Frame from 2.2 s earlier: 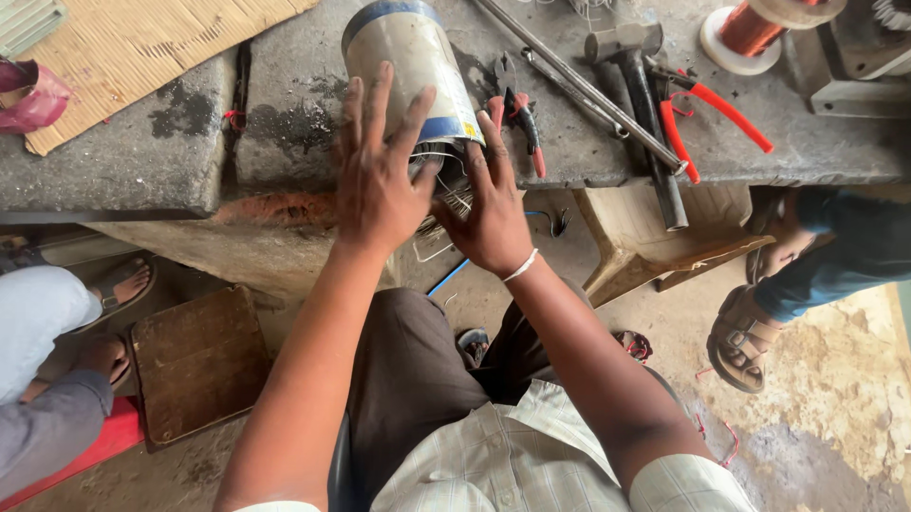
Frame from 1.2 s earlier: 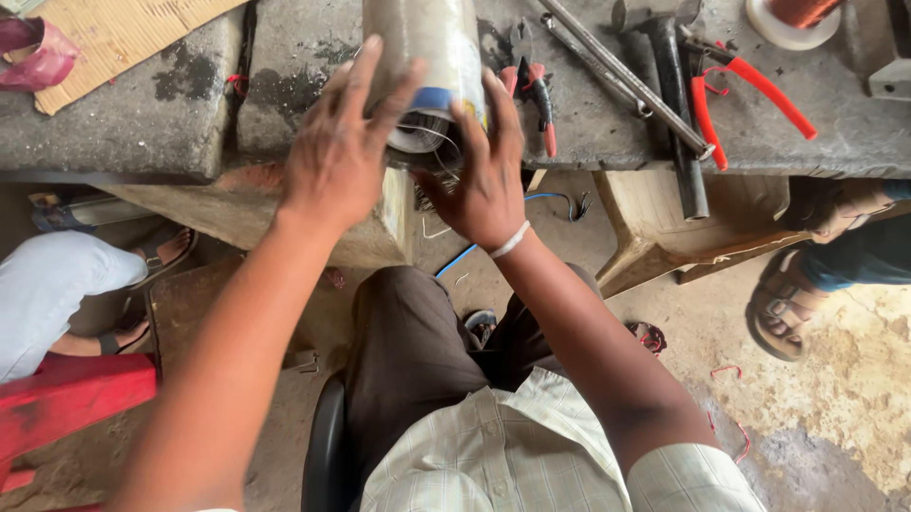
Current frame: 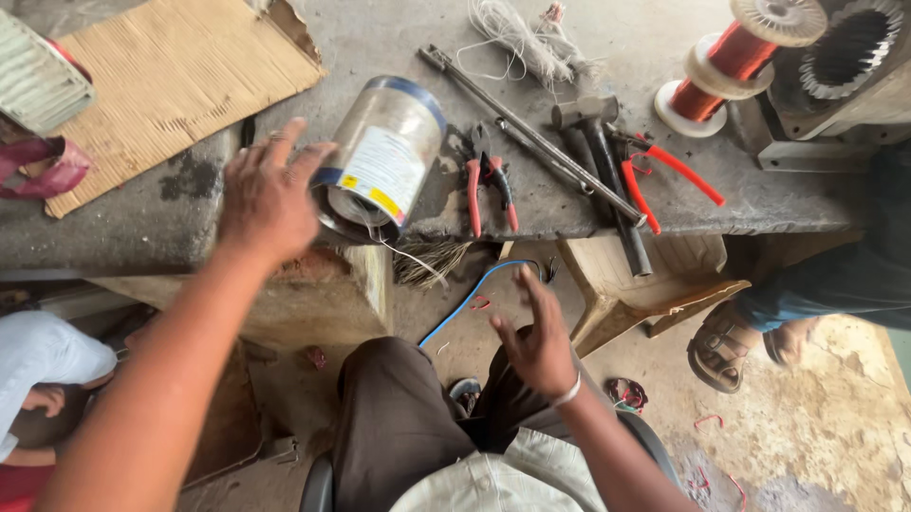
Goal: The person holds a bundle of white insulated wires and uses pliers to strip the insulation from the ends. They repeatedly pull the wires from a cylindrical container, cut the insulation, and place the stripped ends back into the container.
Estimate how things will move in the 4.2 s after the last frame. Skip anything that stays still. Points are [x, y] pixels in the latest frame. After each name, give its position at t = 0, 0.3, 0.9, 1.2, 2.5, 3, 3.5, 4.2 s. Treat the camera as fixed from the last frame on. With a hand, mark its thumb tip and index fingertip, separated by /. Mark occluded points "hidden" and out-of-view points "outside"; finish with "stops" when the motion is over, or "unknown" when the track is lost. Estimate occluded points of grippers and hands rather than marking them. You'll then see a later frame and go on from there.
metal cylinder with blue bands: [380, 156] [381, 139] [360, 147] [341, 154] [363, 141] [371, 135] [400, 141] [382, 138]
bundle of white wires: [382, 235] [421, 263] [311, 242] [308, 240] [394, 203] [416, 195] [432, 196] [453, 197]
left hand: [312, 193]/[332, 139] [409, 183]/[417, 153] [393, 139]/[362, 83] [442, 139]/[401, 82] [363, 207]/[386, 127] [375, 187]/[405, 121] [413, 182]/[457, 133] [401, 194]/[427, 129]
right hand: [491, 320]/[524, 266] [465, 358]/[479, 317] [456, 362]/[461, 333] [454, 363]/[457, 339] [411, 246]/[431, 228] [429, 196]/[431, 212] [471, 192]/[455, 197] [533, 163]/[533, 188]

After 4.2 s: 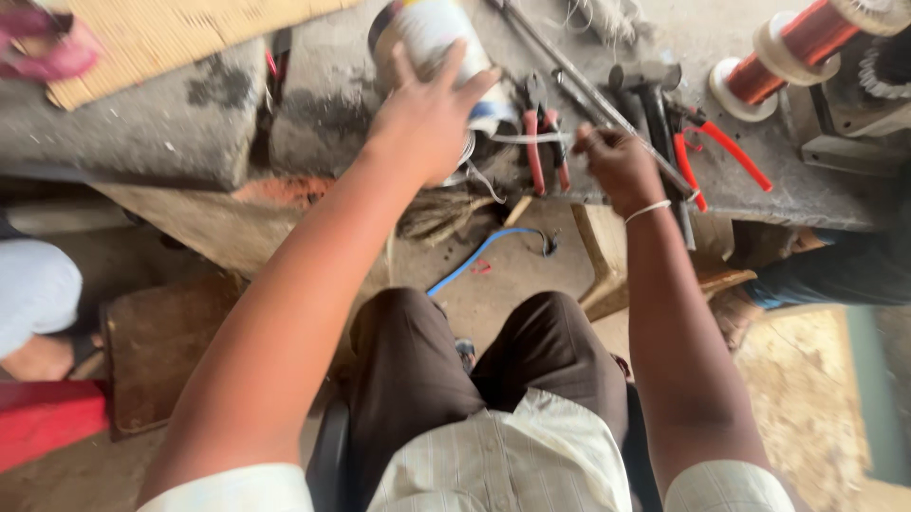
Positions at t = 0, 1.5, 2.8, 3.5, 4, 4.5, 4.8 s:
metal cylinder with blue bands: [438, 71] [388, 73] [436, 107] [407, 80] [419, 94] [442, 94] [454, 94]
pliers with pink and black handles: [542, 131] [542, 131] [542, 131] [542, 131] [606, 171] [506, 259] [504, 226]
bundle of white wires: [491, 149] [460, 180] hidden [463, 169] [468, 165] [504, 168] [524, 169]
left hand: [449, 136]/[488, 68] [422, 168]/[432, 125] [458, 132]/[469, 105] [480, 61]/[457, 72] [495, 66]/[467, 78] unknown
right hand: [582, 124]/[576, 151] [388, 40]/[358, 42] [474, 59]/[466, 61] [559, 174]/[580, 134] [616, 212]/[597, 174] [525, 301]/[506, 282] [509, 247]/[497, 242]

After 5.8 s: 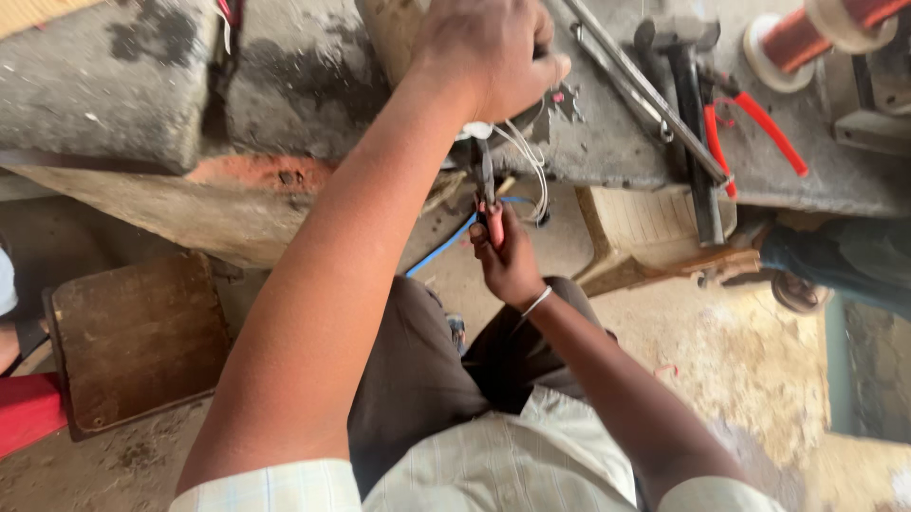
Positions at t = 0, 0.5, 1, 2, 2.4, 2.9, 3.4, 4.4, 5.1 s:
metal cylinder with blue bands: [434, 43] [447, 52] [452, 48] [437, 52] [436, 50] [439, 63] [418, 7] [418, 19] [423, 15]
pliers with pink and black handles: [488, 206] [513, 211] [519, 205] [487, 207] [502, 207] [484, 214] [479, 199] [589, 100] [589, 100]
pliers with bright red handles: [733, 114] [733, 114] [733, 114] [733, 114] [733, 114] [733, 114] [733, 114] [706, 107] outside
bundle of white wires: [512, 142] [532, 144] [532, 142] [521, 150] [532, 147] [534, 161] [501, 130] [475, 131] [475, 131]
left hand: [566, 63]/[535, 59] [587, 51]/[567, 27] [593, 48]/[569, 19] [569, 36]/[538, 40] [577, 41]/[549, 50] [567, 41]/[537, 57] [533, 34]/[499, 31] [434, 98]/[469, 47] [440, 102]/[477, 49]
right hand: [469, 228]/[475, 207] [522, 236]/[508, 224] [537, 223]/[506, 219] [475, 233]/[476, 209] [522, 222]/[503, 212] [471, 223]/[474, 207] [467, 218]/[475, 192] [716, 109]/[754, 101] [893, 179]/outside

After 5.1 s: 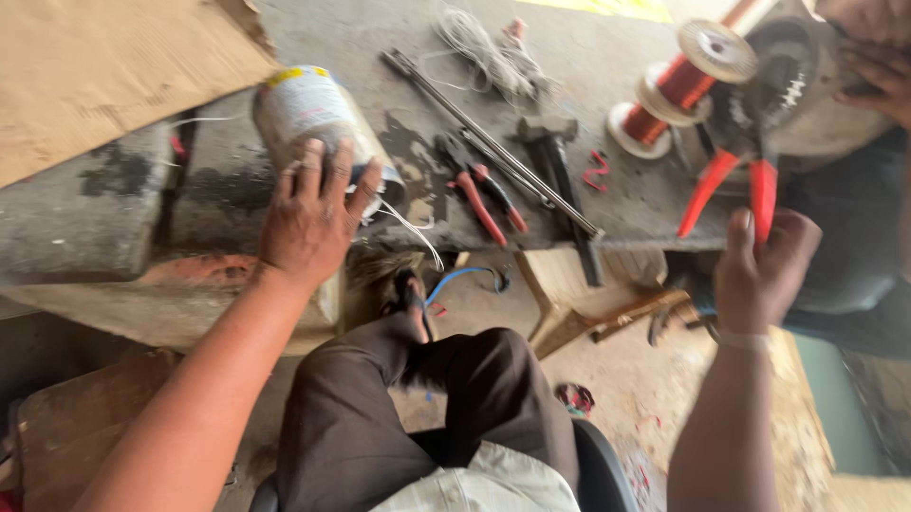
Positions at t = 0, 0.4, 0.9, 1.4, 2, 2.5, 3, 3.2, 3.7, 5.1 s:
pliers with bright red handles: [743, 164] [581, 303] [393, 313] [419, 394] [393, 314] [380, 284] [374, 282] [371, 282] [380, 285] [392, 317]
left hand: [349, 199]/[371, 159] [341, 220]/[349, 199] [345, 216]/[342, 201] [346, 215]/[339, 189] [345, 214]/[328, 168] [348, 213]/[337, 190] [342, 210]/[331, 175] [343, 210]/[319, 163] [344, 209]/[324, 169] [334, 225]/[326, 217]
right hand: [730, 218]/[748, 220] [580, 348]/[564, 325] [390, 337]/[390, 339] [414, 399]/[411, 405] [387, 330]/[383, 318] [376, 300]/[370, 288] [363, 285]/[360, 287] [367, 284]/[359, 291] [370, 283]/[366, 292] [381, 332]/[392, 313]

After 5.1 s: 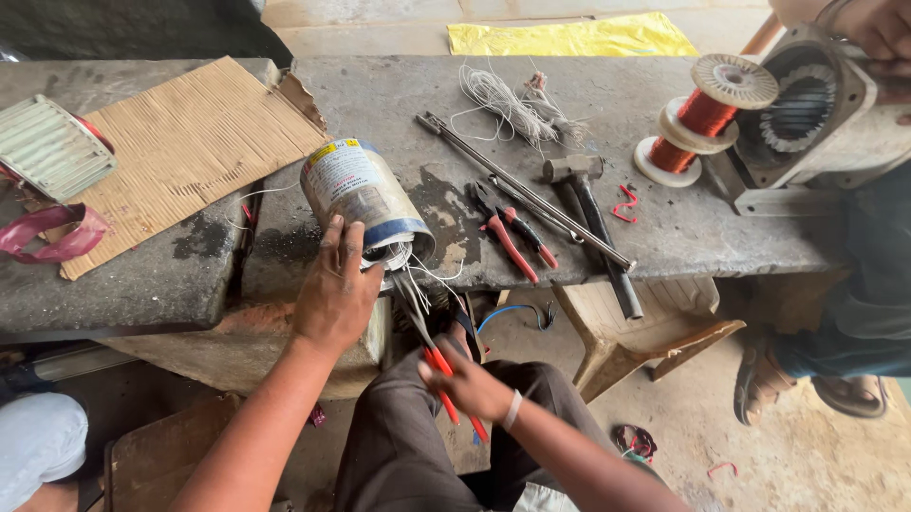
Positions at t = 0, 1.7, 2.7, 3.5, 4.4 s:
metal cylinder with blue bands: [364, 202] [360, 197] [354, 198] [331, 208] [328, 211]
pliers with bright red handles: [434, 356] hidden [481, 422] [460, 426] [466, 420]
bundle of white wires: [406, 267] hidden [426, 281] [382, 288] [360, 277]
left hand: [378, 271]/[371, 265] [423, 249]/[432, 236] [400, 247]/[425, 209] [350, 268]/[323, 228] [314, 286]/[279, 226]

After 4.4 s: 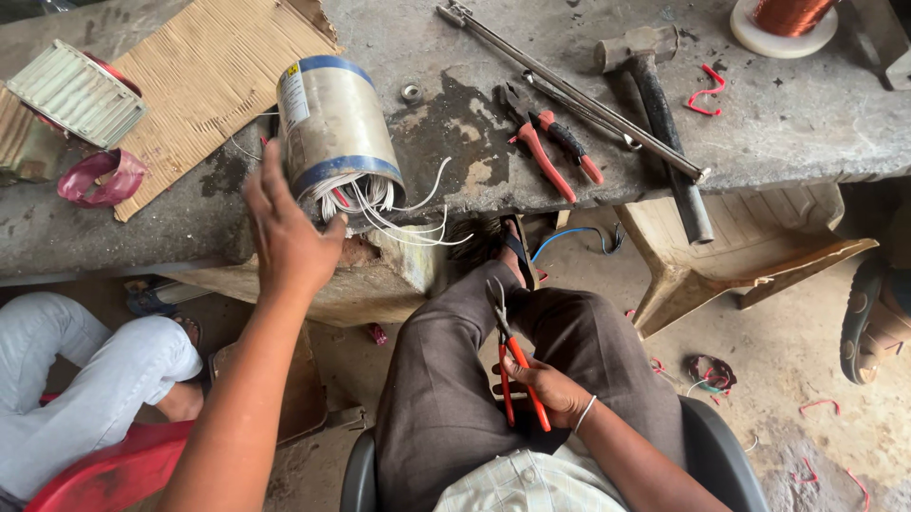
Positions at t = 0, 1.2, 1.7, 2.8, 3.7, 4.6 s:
metal cylinder with blue bands: [339, 135] [342, 139] [362, 144] [360, 142] stops
pliers with pink and black handles: [542, 135] [542, 135] [552, 148] [373, 262] [425, 280] [420, 279]
pliers with bright red handles: [511, 348] [519, 318] [465, 112] stops
bundle of white wires: [370, 206] [381, 208] [404, 203] stops
left hand: [337, 218]/[287, 156] [337, 104]/[324, 90] [368, 90]/[370, 85] [371, 90]/[373, 90] [368, 91]/[372, 93] [357, 86]/[357, 83]
right hand: [507, 361]/[496, 356] [519, 339]/[508, 316] [513, 108]/[546, 73] [401, 255]/[366, 259] [427, 321]/[432, 281] [439, 305]/[431, 286]

